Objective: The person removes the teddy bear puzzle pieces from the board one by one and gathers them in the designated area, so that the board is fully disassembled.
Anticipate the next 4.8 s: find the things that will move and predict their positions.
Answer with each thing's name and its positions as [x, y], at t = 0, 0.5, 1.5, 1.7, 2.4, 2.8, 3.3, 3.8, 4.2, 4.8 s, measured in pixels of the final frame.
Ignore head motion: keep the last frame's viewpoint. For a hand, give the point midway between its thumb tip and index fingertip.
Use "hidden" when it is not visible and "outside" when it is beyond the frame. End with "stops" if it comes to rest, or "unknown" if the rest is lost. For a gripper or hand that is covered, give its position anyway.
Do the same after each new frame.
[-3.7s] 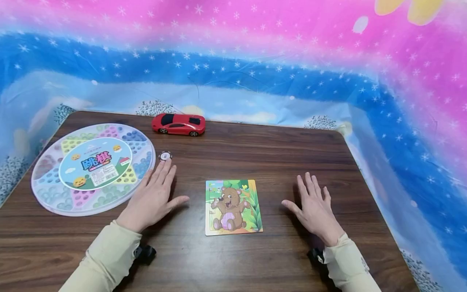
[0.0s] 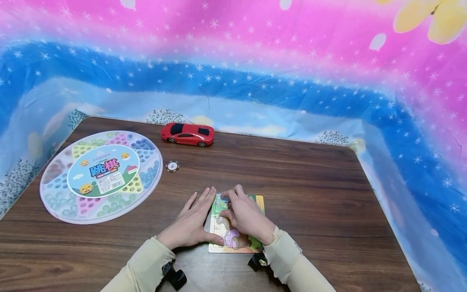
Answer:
blue and green corner puzzle piece: [222, 205] [222, 205] [222, 204] [224, 205] [296, 205] stops
right hand: [216, 203] [217, 202] [216, 200] [221, 199] [288, 195] stops

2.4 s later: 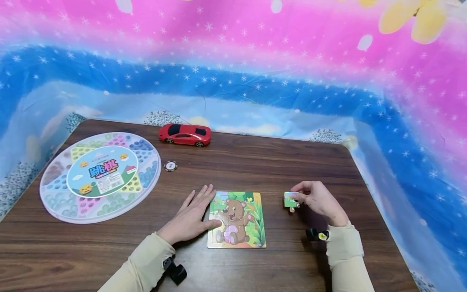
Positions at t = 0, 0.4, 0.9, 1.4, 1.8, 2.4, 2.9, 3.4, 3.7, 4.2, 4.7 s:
right hand: [284, 191] [284, 193] [283, 193] [282, 193] [283, 192] [282, 193] [282, 193] [281, 189] [274, 188] [255, 194] [240, 199]

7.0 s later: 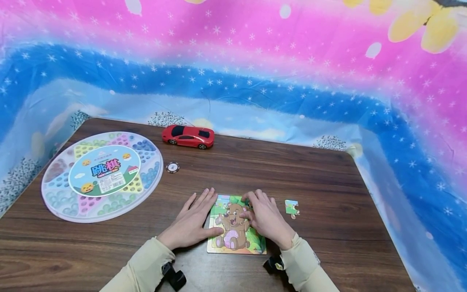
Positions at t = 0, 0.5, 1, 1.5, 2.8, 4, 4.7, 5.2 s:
bear forehead puzzle piece: [236, 207] [236, 206] [237, 207] [238, 206] [312, 207] stops
right hand: [239, 203] [238, 203] [239, 204] [240, 202] [309, 199] [305, 199] [302, 195] [289, 194]

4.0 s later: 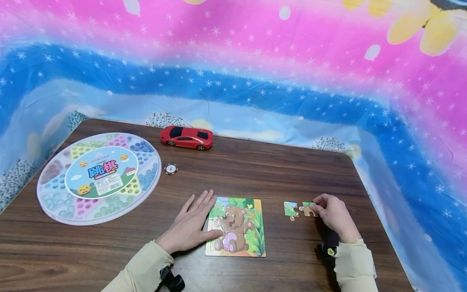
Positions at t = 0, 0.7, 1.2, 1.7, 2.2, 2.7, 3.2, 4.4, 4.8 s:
right hand: [304, 201] [301, 197] [288, 196] [282, 196] [278, 198] [275, 200] [273, 201] [270, 203] [268, 204]

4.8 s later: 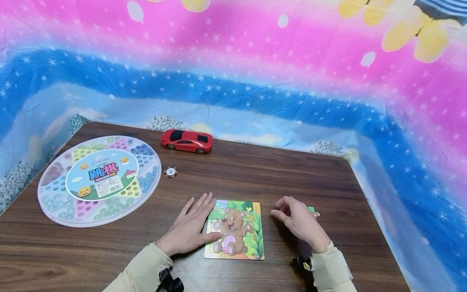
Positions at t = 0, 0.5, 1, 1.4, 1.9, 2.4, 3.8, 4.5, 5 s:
right hand: [267, 207] [265, 208] [265, 208] [264, 209] [257, 210] [241, 212] stops

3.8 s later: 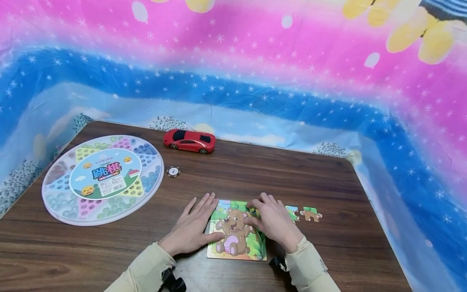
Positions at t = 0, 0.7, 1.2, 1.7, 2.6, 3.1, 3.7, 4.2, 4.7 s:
green puzzle piece with yellow butterfly: [252, 213] [252, 211] [255, 212] [275, 200] [328, 214] stops
right hand: [241, 211] [242, 209] [243, 209] [263, 197] [316, 206] stops

